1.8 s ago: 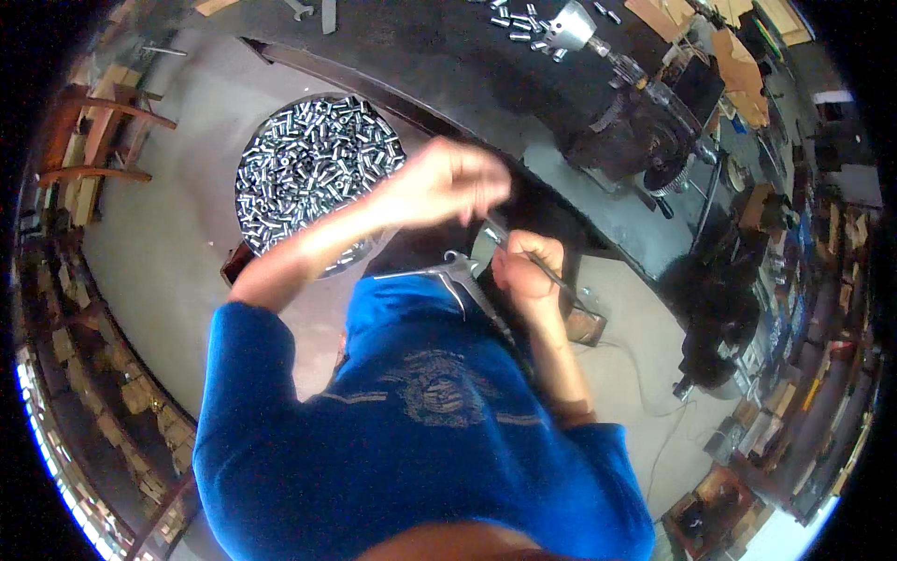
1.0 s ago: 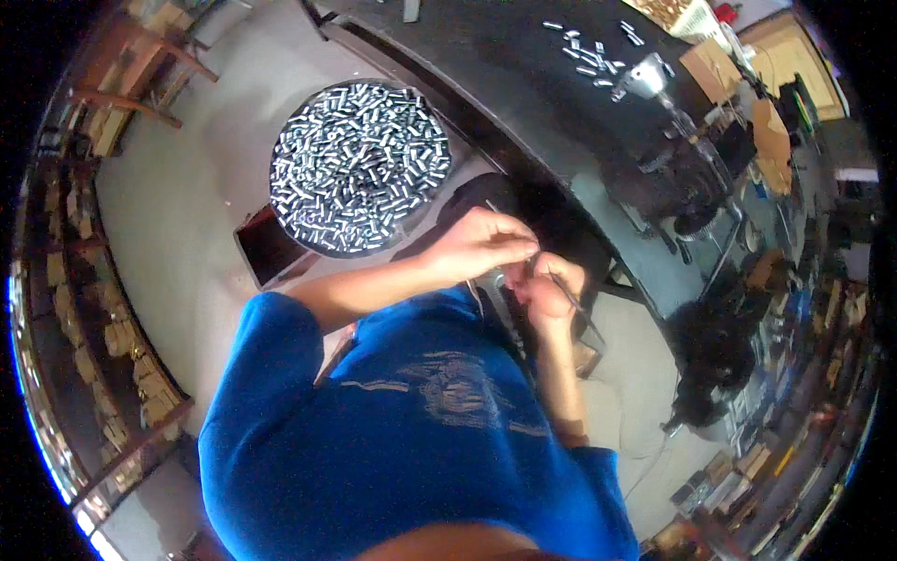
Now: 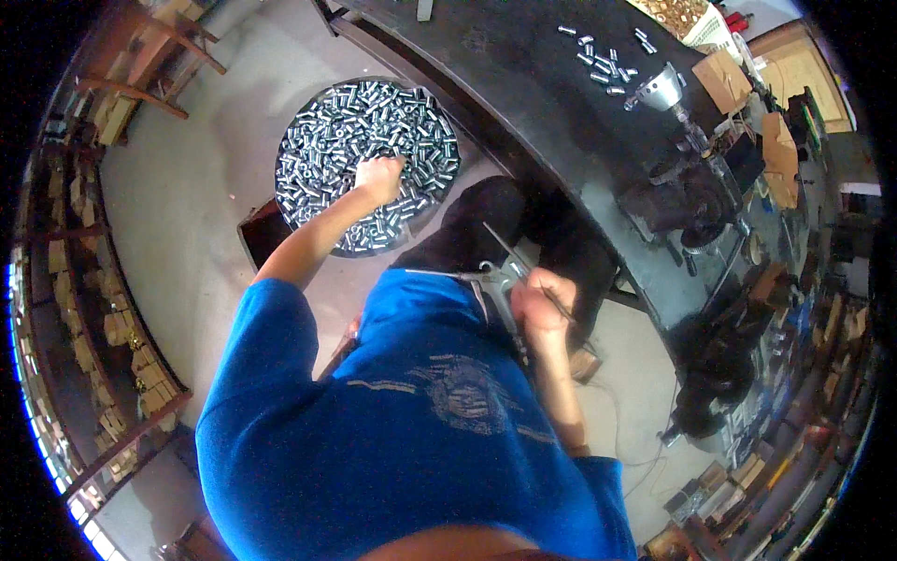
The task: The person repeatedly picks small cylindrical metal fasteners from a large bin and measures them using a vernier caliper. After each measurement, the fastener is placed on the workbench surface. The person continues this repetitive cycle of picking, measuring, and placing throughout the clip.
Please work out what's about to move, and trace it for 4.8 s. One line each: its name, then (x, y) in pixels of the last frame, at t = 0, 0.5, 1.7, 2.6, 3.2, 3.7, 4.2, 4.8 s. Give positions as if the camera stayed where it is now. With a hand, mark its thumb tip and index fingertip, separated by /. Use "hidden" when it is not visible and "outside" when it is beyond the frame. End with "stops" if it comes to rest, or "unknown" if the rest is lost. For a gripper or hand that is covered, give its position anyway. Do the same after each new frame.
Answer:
small steel plug gauge: (516, 268) (507, 273) (505, 274) (493, 263) (498, 263) (504, 260) hidden hidden
cylindrical metal fastener: hidden hidden hidden (471, 240) (483, 252) (491, 245) stops
left hand: (395, 182)/(394, 172) (391, 176)/(390, 173) (391, 187)/(395, 182) (457, 227)/(472, 229) (483, 234)/(484, 250) (472, 214)/(482, 204) (503, 246)/(506, 249) (505, 256)/(508, 254)
right hand: (526, 289)/(533, 306) (514, 290)/(524, 308) (507, 292)/(521, 308) (499, 292)/(520, 298) (484, 288)/(516, 295) (499, 291)/(524, 294) (491, 292)/(520, 294) (501, 281)/(513, 297)

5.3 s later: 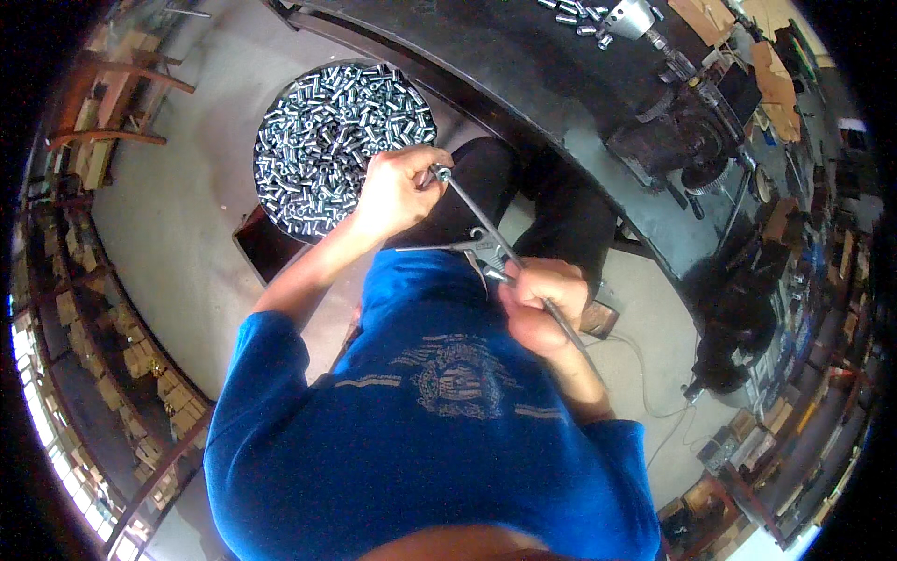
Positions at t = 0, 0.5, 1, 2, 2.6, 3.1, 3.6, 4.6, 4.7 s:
long thin metal file: (519, 264) (510, 241) (540, 257) (576, 265) (566, 274) (557, 272) (554, 271) (549, 270) (544, 270)
small steel plug gauge: (495, 275) (501, 266) (509, 255) (554, 255) (543, 262) (532, 261) (529, 260) (525, 256) (522, 259)
cylindrical metal fastener: (439, 174) (444, 167) (451, 159) (519, 16) hidden hidden hidden hidden hidden
left hand: (437, 180)/(449, 164) (468, 214)/(484, 192) (458, 168)/(455, 152) (513, 22)/(516, 15) (424, 60)/(433, 38) (359, 154)/(350, 148) (357, 157)/(350, 153) (353, 140)/(343, 135) (349, 138)/(338, 135)
right hand: (504, 289)/(540, 306) (485, 253)/(505, 258) (514, 277)/(549, 288) (557, 274)/(576, 293) (535, 278)/(561, 298) (534, 280)/(555, 295) (532, 284)/(555, 293) (527, 279)/(545, 290) (524, 278)/(540, 293)

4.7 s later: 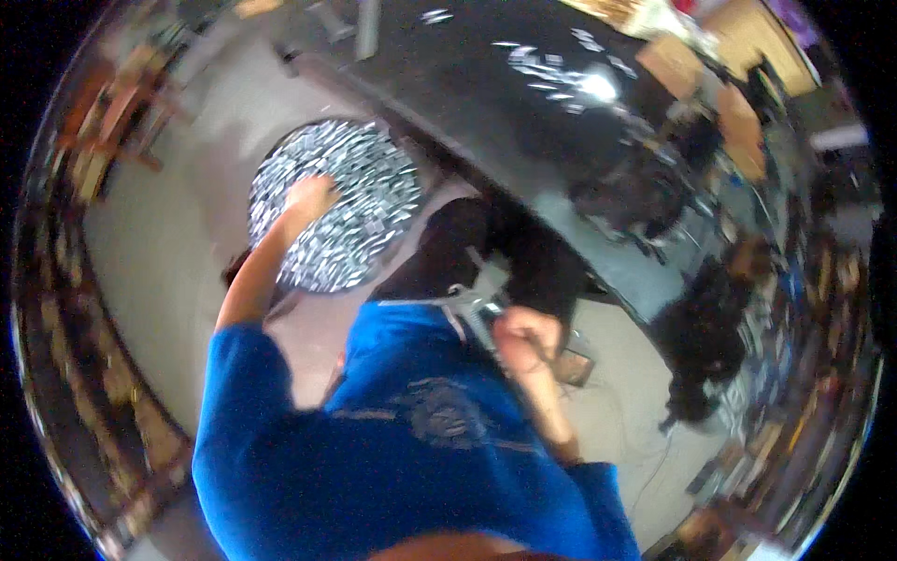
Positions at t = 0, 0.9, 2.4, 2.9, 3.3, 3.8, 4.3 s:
long thin metal file: (516, 318) (496, 306) (494, 311) (507, 306) (496, 327) (500, 297) (536, 313)
small steel plug gauge: (495, 310) hidden hidden (480, 296) (472, 332) (493, 318) (512, 304)
cylindrical metal fastener: hidden (436, 285) (453, 279) (439, 264) (420, 248) (447, 236) (515, 73)
left hand: (336, 196)/(327, 193) (432, 269)/(442, 278) (460, 286)/(467, 278) (452, 278)/(456, 268) (419, 254)/(426, 241) (440, 242)/(448, 229) (498, 82)/(508, 74)
right hand: (498, 327)/(512, 340) (479, 330)/(500, 335) (462, 328)/(498, 325) (486, 308)/(506, 326) (481, 343)/(514, 358) (483, 309)/(503, 316) (512, 321)/(535, 342)

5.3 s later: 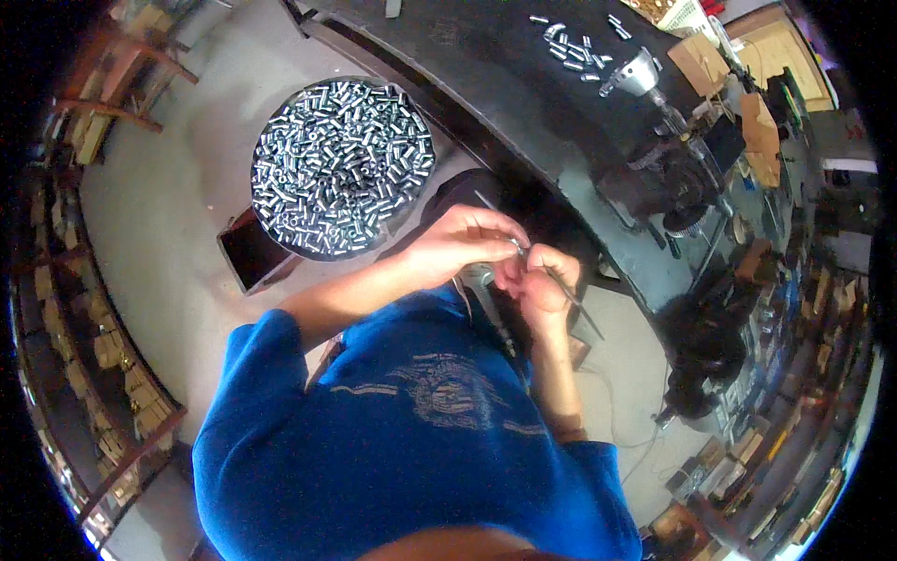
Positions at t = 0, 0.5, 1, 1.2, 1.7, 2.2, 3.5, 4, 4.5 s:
long thin metal file: (540, 264) (544, 273) (531, 277) (526, 278) (519, 279) (514, 275) (501, 306) (507, 301) (541, 300)
small steel plug gauge: (521, 250) (523, 256) (510, 263) (504, 265) (494, 266) (484, 258) (472, 308) (470, 286) (508, 286)
cylindrical metal fastener: hidden hidden hidden hidden (402, 199) (463, 236) (437, 204) (459, 231) (459, 168)
left hand: (513, 249)/(528, 248) (415, 193)/(427, 188) (390, 193)/(376, 188) (388, 194)/(378, 188) (397, 183)/(405, 181) (445, 213)/(463, 238) (430, 213)/(441, 196) (449, 246)/(461, 225) (455, 177)/(459, 160)
right hand: (522, 266)/(535, 286) (531, 277)/(539, 293) (514, 282)/(522, 295) (508, 283)/(518, 297) (503, 284)/(514, 299) (489, 291)/(514, 294) (488, 334)/(521, 337) (482, 321)/(508, 318) (518, 308)/(540, 320)

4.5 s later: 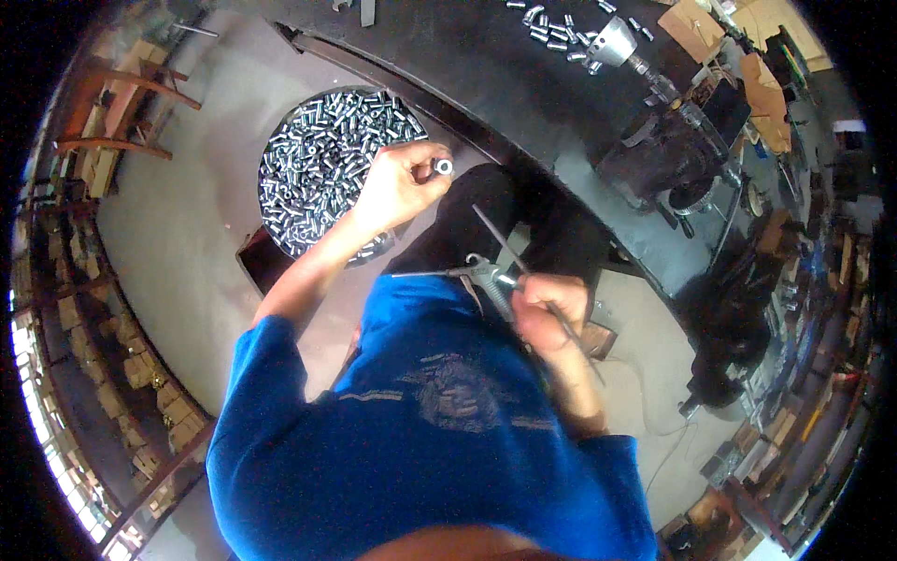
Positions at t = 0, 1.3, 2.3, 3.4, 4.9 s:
long thin metal file: (541, 292) (526, 289) (530, 291) (505, 269) (508, 288)
small steel plug gauge: (506, 280) (500, 280) (500, 279) (475, 252) (466, 269)
cylindrical metal fastener: (442, 167) (524, 49) stops
cylindrical metal fastener: hidden hidden hidden (455, 241) (450, 215)
left hand: (444, 176)/(446, 158) (389, 170)/(385, 163) (401, 191)/(401, 180) (450, 248)/(460, 229) (444, 225)/(455, 209)
right hand: (518, 302)/(542, 313) (510, 307)/(535, 309) (504, 297)/(521, 313) (466, 289)/(509, 278) (480, 298)/(507, 297)

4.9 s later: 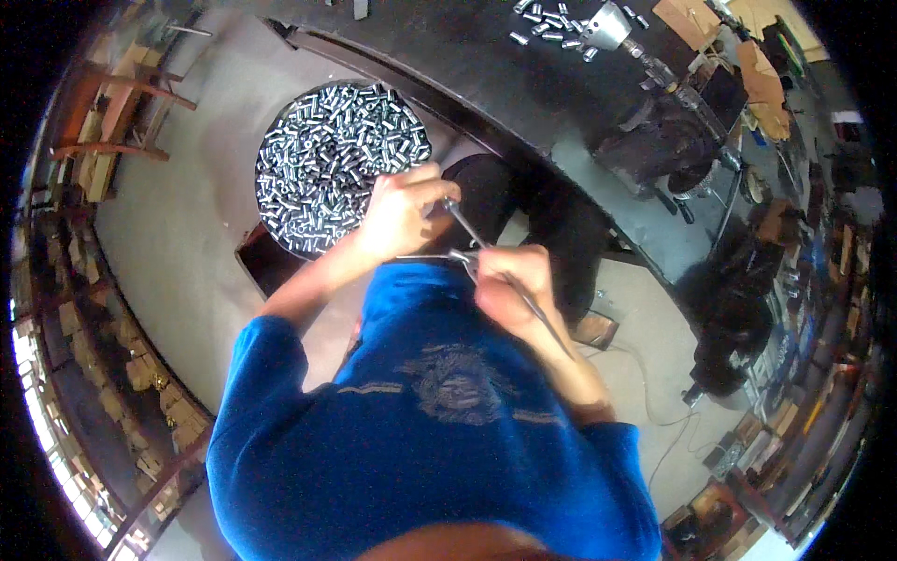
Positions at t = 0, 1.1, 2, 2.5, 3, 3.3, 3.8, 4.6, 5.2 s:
long thin metal file: (507, 276) (571, 247) (541, 242) (534, 248) (526, 256) (522, 258) (512, 268) (505, 270) (525, 278)
small steel plug gauge: (464, 258) (543, 227) (523, 233) (512, 236) (502, 245) (495, 249) (476, 251) (478, 246) (494, 269)
cylindrical metal fastener: (447, 205) (540, 53) stops
cylindrical metal fastener: hidden hidden hidden hidden hidden (383, 176) (452, 240) (466, 241) (432, 199)
left hand: (441, 215)/(452, 198) (543, 111)/(544, 114) (514, 230)/(522, 232) (381, 180)/(385, 174) (389, 186)/(384, 183) (390, 186)/(389, 180) (446, 219)/(459, 238) (465, 242)/(471, 232) (439, 208)/(444, 196)
right hand: (478, 287)/(507, 286) (550, 253)/(568, 270) (526, 245)/(540, 264) (521, 254)/(532, 270) (514, 262)/(525, 278) (506, 268)/(523, 280) (491, 279)/(510, 279) (467, 282)/(503, 277) (508, 287)/(533, 300)

